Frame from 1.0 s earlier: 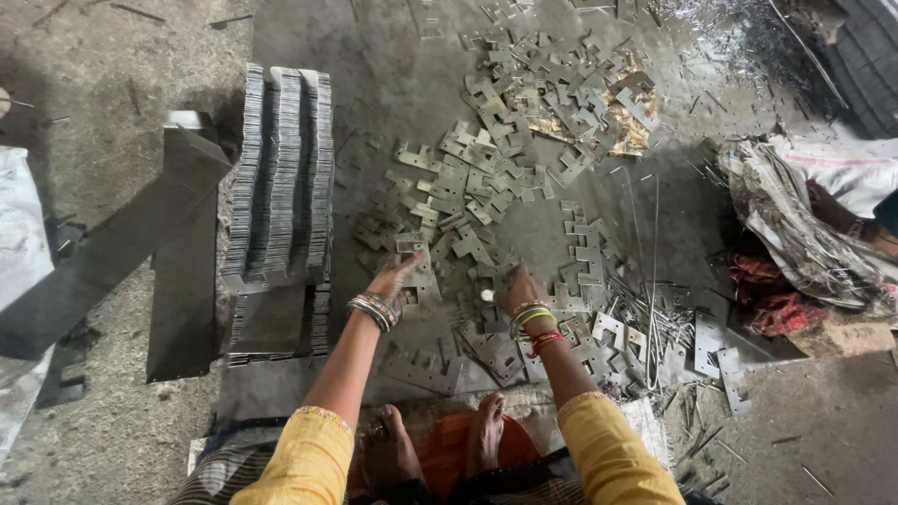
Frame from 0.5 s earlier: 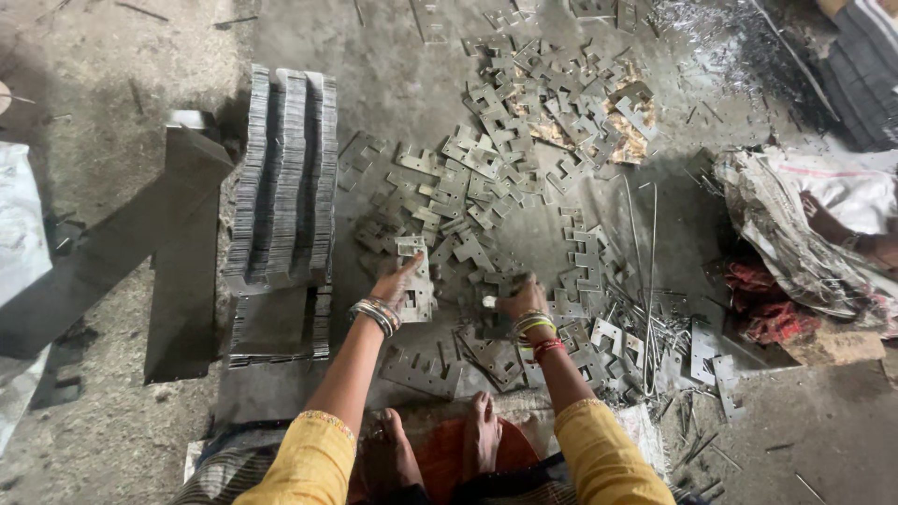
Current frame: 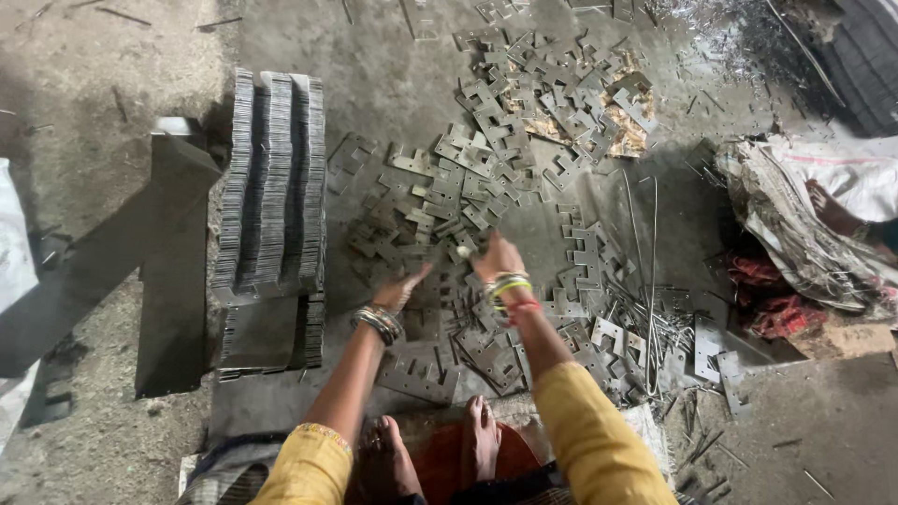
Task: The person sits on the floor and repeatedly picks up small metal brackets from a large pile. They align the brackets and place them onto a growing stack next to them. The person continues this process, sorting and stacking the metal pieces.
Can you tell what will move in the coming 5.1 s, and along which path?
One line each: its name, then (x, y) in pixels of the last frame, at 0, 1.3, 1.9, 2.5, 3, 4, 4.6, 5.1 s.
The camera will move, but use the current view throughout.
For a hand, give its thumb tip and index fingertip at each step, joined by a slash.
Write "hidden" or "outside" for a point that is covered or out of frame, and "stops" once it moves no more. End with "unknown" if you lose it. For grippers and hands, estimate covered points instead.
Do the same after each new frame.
stack of notched metal brackets: (422, 302) (384, 275) (434, 287) (448, 284) (452, 282) (434, 295) (422, 287) (425, 284)
left hand: (421, 267)/(425, 266) (373, 246)/(375, 254) (433, 266)/(433, 269) (423, 252)/(433, 258) (430, 258)/(441, 259) (417, 256)/(425, 251) (404, 254)/(411, 252) (388, 250)/(405, 254)
right hand: (474, 259)/(485, 242) (457, 269)/(442, 262) (597, 260)/(612, 252) (547, 288)/(538, 266) (529, 286)/(500, 271) (514, 289)/(503, 280) (475, 271)/(490, 258) (495, 273)/(510, 243)

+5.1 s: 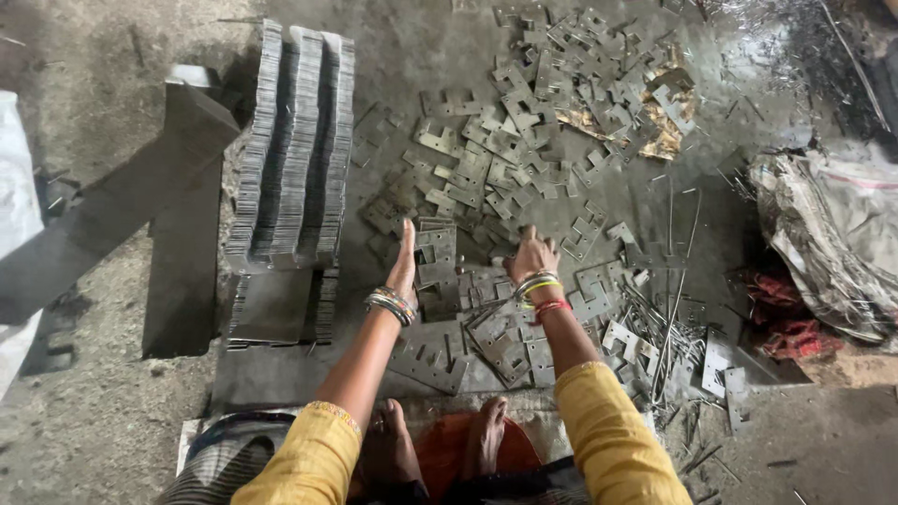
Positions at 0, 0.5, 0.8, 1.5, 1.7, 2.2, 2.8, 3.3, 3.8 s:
stack of notched metal brackets: (436, 268) (442, 274) (448, 279) (450, 265) (450, 267) (451, 274) (452, 283) stops
notched metal bracket: hidden hidden hidden hidden hidden hidden (497, 292) (499, 286) (468, 285)
left hand: (404, 228)/(417, 233) (414, 231)/(415, 229) (426, 233)/(427, 231) (425, 228)/(428, 224) (429, 229)/(429, 226) (437, 231)/(448, 232) (423, 230)/(423, 228) (423, 236)/(427, 227) (442, 237)/(448, 237)
right hand: (506, 264)/(526, 235) (517, 266)/(530, 239) (506, 269)/(527, 240) (495, 315)/(510, 300) (489, 362)/(492, 332) (545, 273)/(535, 250) (518, 283)/(511, 264) (518, 293)/(510, 269) (518, 270)/(510, 244)

